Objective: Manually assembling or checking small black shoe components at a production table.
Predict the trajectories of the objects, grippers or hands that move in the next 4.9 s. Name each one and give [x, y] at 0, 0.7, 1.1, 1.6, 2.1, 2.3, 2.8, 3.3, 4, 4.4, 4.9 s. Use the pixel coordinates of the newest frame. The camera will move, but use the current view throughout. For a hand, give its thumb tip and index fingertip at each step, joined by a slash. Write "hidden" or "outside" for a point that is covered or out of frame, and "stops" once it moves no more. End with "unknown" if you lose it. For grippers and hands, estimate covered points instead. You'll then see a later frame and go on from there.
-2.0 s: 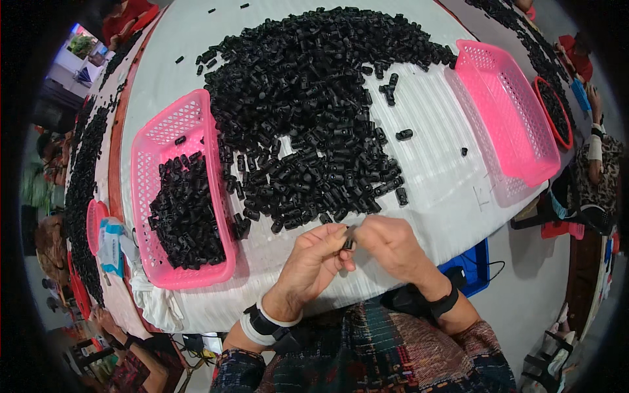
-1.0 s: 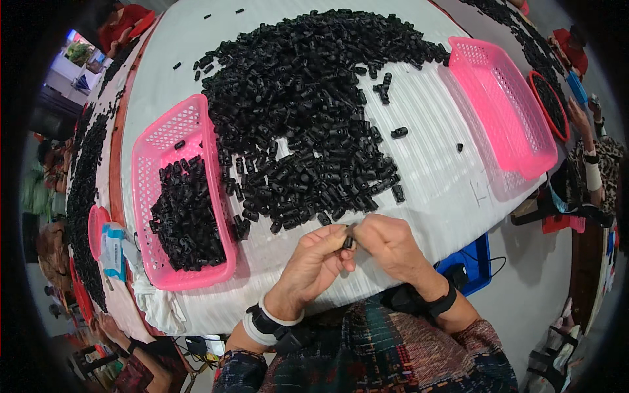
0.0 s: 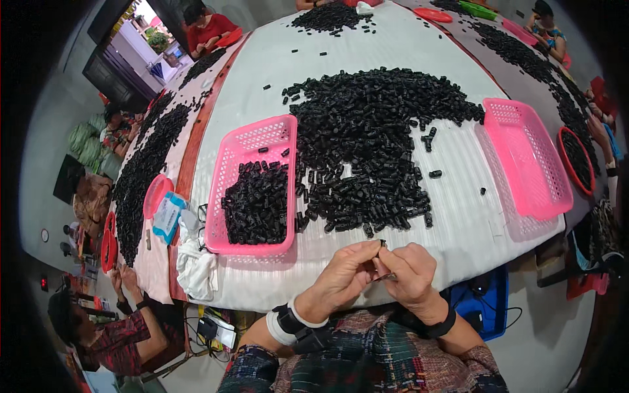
small trimming knife with white wrapped handle: [386, 276] [385, 284] [392, 285] [390, 277] [388, 266] [393, 266] [393, 265] [391, 266] [402, 271] [403, 268] [398, 276]
small black plastic component: [381, 246] [382, 251] [386, 251] [274, 214] hidden hidden hidden hidden hidden hidden hidden
small black plastic component: hidden hidden hidden hidden hidden hidden hidden [352, 242] [364, 261] [380, 260] [378, 254]
left hand: [374, 241]/[381, 251] [375, 250]/[382, 261] [378, 250]/[384, 261] [266, 212]/[268, 211] [294, 216]/[303, 209] [340, 218]/[347, 209] [350, 242]/[358, 233] [348, 246]/[340, 244] [364, 257]/[365, 250] [373, 257]/[378, 255] [370, 248]/[378, 249]
right hand: [386, 262]/[386, 249] [380, 271]/[384, 254] [386, 269]/[387, 257] [388, 266]/[392, 266] [389, 269]/[394, 260] [394, 270]/[399, 261] [395, 272]/[400, 261] [394, 272]/[400, 262] [390, 273]/[393, 252] [383, 268]/[385, 255] [378, 268]/[382, 248]

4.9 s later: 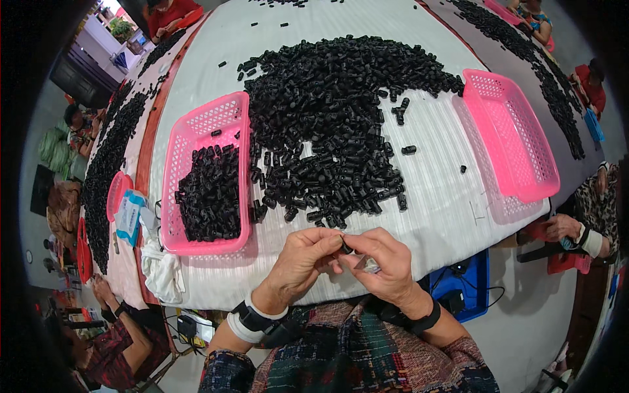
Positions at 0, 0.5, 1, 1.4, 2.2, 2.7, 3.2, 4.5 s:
small trimming knife with white wrapped handle: [370, 269] [363, 265] [371, 255] [373, 255] [365, 280] [362, 283] [354, 247] [351, 247]
small black plastic component: [346, 245] [350, 239] [351, 246] [349, 247] [351, 243] [349, 244] [344, 254] [345, 257]
left hand: [335, 237]/[346, 237] [341, 228]/[348, 232] [342, 237]/[350, 239] [341, 240]/[358, 245] [340, 239]/[350, 242] [340, 241]/[349, 239] [338, 245]/[348, 248] [338, 245]/[345, 251]
right hand: [346, 261]/[349, 239] [347, 253]/[354, 235] [345, 260]/[348, 230] [348, 260]/[349, 232] [352, 263]/[356, 245] [348, 265]/[355, 246] [361, 245]/[359, 252] [356, 246]/[357, 255]

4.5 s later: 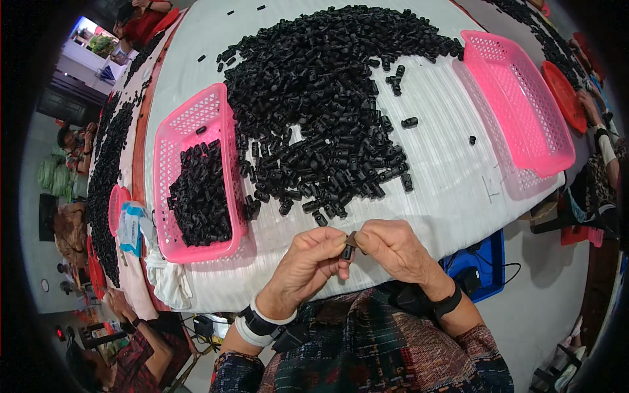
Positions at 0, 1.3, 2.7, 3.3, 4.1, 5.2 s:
small trimming knife with white wrapped handle: [353, 239] [368, 310] [373, 253] [376, 270] [371, 274] [384, 255]
small black plastic component: [311, 206] [311, 206] [312, 207] [353, 239] [353, 234] [357, 243]
left hand: [338, 238]/[347, 243] [324, 241]/[332, 244] [317, 210]/[308, 200] [341, 235]/[356, 237] [342, 231]/[356, 235] [346, 242]/[364, 241]
right hand: [358, 238]/[361, 246] [355, 279]/[359, 276] [370, 259]/[378, 250] [359, 254]/[367, 232] [357, 254]/[359, 236] [357, 260]/[360, 226]

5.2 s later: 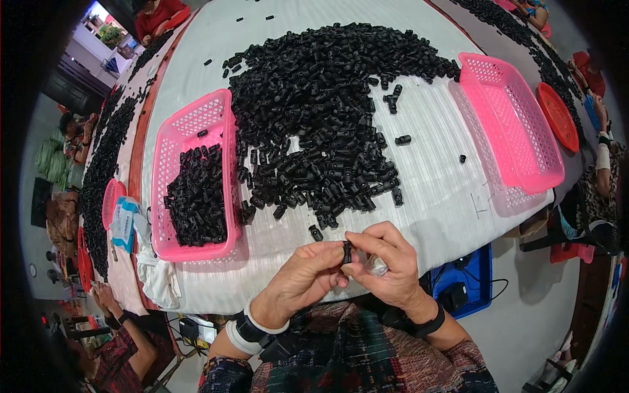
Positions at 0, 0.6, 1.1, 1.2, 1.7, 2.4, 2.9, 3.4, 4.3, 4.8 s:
small trimming knife with white wrapped handle: [372, 263] [371, 280] [368, 278] [367, 278] [351, 248] [344, 248] [355, 243] [344, 243] [356, 262] [354, 292]
left hand: [337, 250]/[354, 250] [340, 245]/[352, 247] [338, 244]/[351, 244] [339, 243]/[352, 244] [336, 250]/[348, 252] [331, 250]/[341, 249] [333, 242]/[343, 248] [331, 245]/[343, 250] [326, 243]/[342, 249] [326, 249]/[342, 251]
right hand: [347, 267]/[351, 235] [351, 264]/[358, 245] [349, 264]/[357, 248] [349, 264]/[357, 252] [355, 247]/[356, 253] [350, 246]/[354, 251] [357, 245]/[356, 253] [348, 245]/[353, 250] [336, 271]/[343, 233] [338, 270]/[342, 257]

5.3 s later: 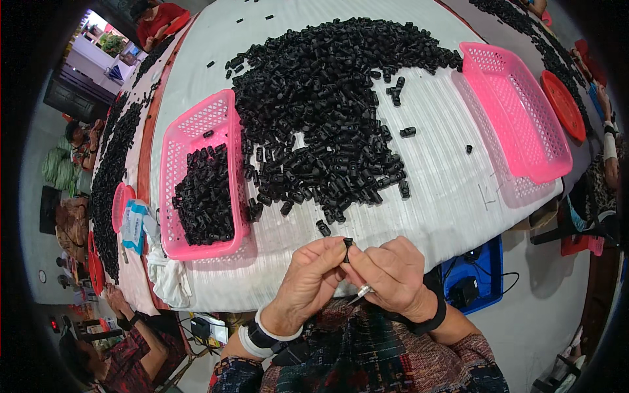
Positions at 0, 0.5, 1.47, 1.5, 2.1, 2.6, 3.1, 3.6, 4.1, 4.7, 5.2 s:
small trimming knife with white wrapped handle: [362, 293] [368, 293] [348, 248] [347, 248] [358, 281] [351, 284] [350, 290] [349, 241] [346, 240] [342, 243] [341, 242]
small black plastic component: [347, 249] [349, 250] [345, 253] [344, 253] [342, 241] [338, 245] [335, 244] [344, 252] stops
left hand: [336, 247]/[348, 243] [338, 245]/[349, 242] [336, 247]/[347, 248] [335, 246]/[346, 247] [331, 239]/[347, 243] [328, 241]/[343, 248] [325, 240]/[339, 248] [334, 244]/[347, 248] stops
right hand: [350, 265]/[353, 253] [349, 273]/[357, 260] [355, 248]/[361, 253] [354, 249]/[360, 253] [347, 260]/[347, 244] [350, 269]/[345, 241] [351, 274]/[344, 251] [353, 242]/[357, 244] [350, 241]/[356, 246] stops

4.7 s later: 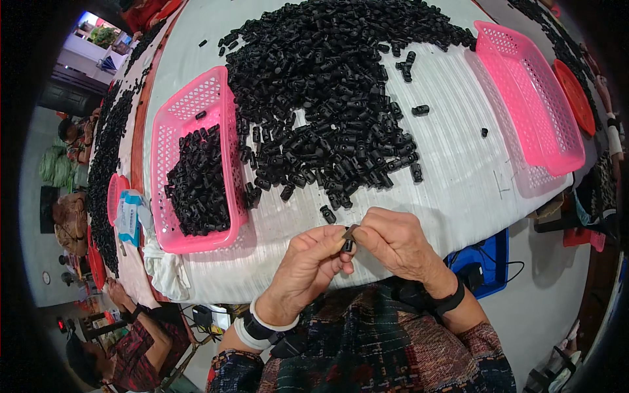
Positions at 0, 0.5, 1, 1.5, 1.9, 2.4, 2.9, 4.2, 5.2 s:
small trimming knife with white wrapped handle: [350, 232] [349, 231] [347, 233] [348, 245] [379, 250] [384, 245] [357, 283] [324, 224] [354, 263]
small black plastic component: [348, 242] [347, 239] [346, 240] [346, 230] [347, 245] [349, 263] [343, 241] hidden hidden
small black plastic component: [327, 214] [327, 214] [327, 214] [327, 214] [327, 214] [327, 214] [327, 214] hidden [331, 231]
left hand: [340, 234]/[350, 240] [338, 230]/[348, 238] [337, 232]/[345, 239] [336, 224]/[347, 230] [336, 239]/[350, 239] [336, 248]/[350, 249] [332, 237]/[348, 247] [268, 249]/[280, 240] [323, 227]/[339, 230]
right hand: [356, 233]/[366, 238] [355, 232]/[366, 237] [353, 235]/[367, 240] [357, 243]/[367, 246] [346, 265]/[351, 234] [349, 255]/[358, 242] [361, 266]/[350, 247] [343, 228]/[332, 208] [336, 250]/[339, 225]

